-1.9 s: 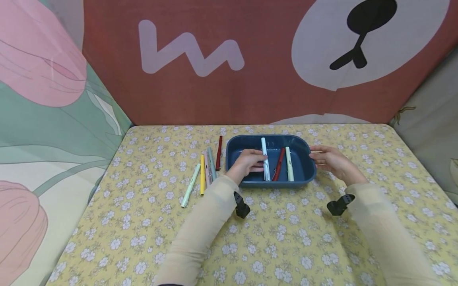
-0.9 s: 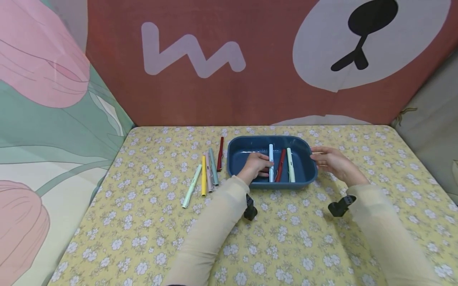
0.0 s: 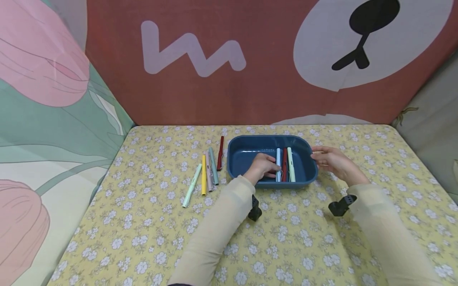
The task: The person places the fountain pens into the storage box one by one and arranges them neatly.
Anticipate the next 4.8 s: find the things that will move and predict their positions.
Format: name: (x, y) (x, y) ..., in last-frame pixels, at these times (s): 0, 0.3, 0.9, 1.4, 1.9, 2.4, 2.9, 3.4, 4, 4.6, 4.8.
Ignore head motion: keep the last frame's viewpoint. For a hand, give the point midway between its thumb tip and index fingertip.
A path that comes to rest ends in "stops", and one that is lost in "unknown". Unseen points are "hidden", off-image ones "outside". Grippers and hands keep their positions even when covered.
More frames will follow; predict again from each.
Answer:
left hand: (281, 165) (281, 166) (279, 167) (274, 166) (265, 156) (246, 146) (216, 152) (199, 161) (197, 169) (198, 173) (200, 173)

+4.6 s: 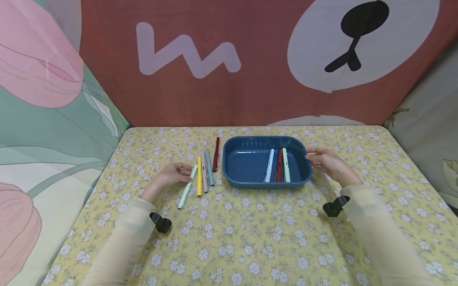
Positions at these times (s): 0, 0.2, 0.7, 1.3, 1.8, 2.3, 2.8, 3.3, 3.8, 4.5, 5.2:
pale green fountain pen: (188, 187) (188, 187) (188, 187) (190, 185) (189, 180) (192, 171) (201, 158) (216, 152) (229, 151) (249, 153) (253, 160)
left hand: (194, 174) (195, 174) (196, 174) (195, 174) (192, 166) (193, 157) (199, 146) (215, 141) (229, 140) (250, 142) (254, 150)

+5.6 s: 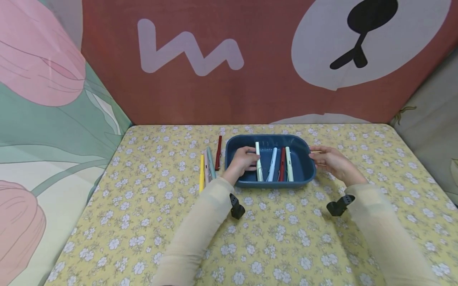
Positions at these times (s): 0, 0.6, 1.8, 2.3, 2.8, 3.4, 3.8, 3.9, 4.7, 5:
pale green fountain pen: (258, 161) (266, 162) (267, 164) stops
left hand: (261, 153) (268, 153) (270, 161) (271, 162) (270, 163) (272, 165) (274, 165) (274, 165) (270, 164) (267, 158)

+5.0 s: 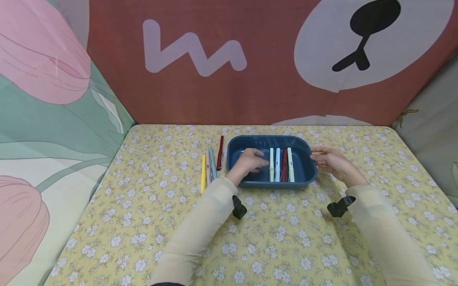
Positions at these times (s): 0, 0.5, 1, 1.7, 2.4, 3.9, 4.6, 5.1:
left hand: (269, 159) (262, 145) (245, 132) (224, 134) (209, 142) (203, 164) stops

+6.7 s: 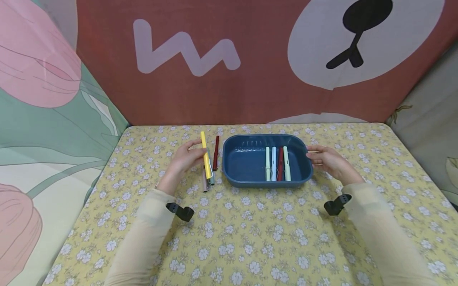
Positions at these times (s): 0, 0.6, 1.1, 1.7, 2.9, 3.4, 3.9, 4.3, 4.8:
yellow fountain pen: (205, 155) (220, 152) (232, 152) (243, 152) (256, 157) (259, 159) (261, 161) stops
left hand: (206, 144) (221, 143) (234, 142) (244, 144) (258, 148) (263, 153) (264, 157) (265, 159) (266, 165)

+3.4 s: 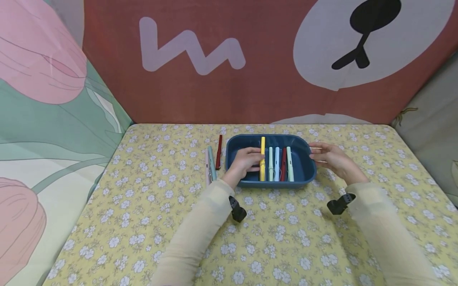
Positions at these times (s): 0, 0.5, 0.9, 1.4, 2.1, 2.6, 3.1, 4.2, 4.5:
left hand: (266, 153) (267, 157) (268, 159) (269, 165) (268, 166) (268, 166) (268, 165) (267, 157) (263, 148)

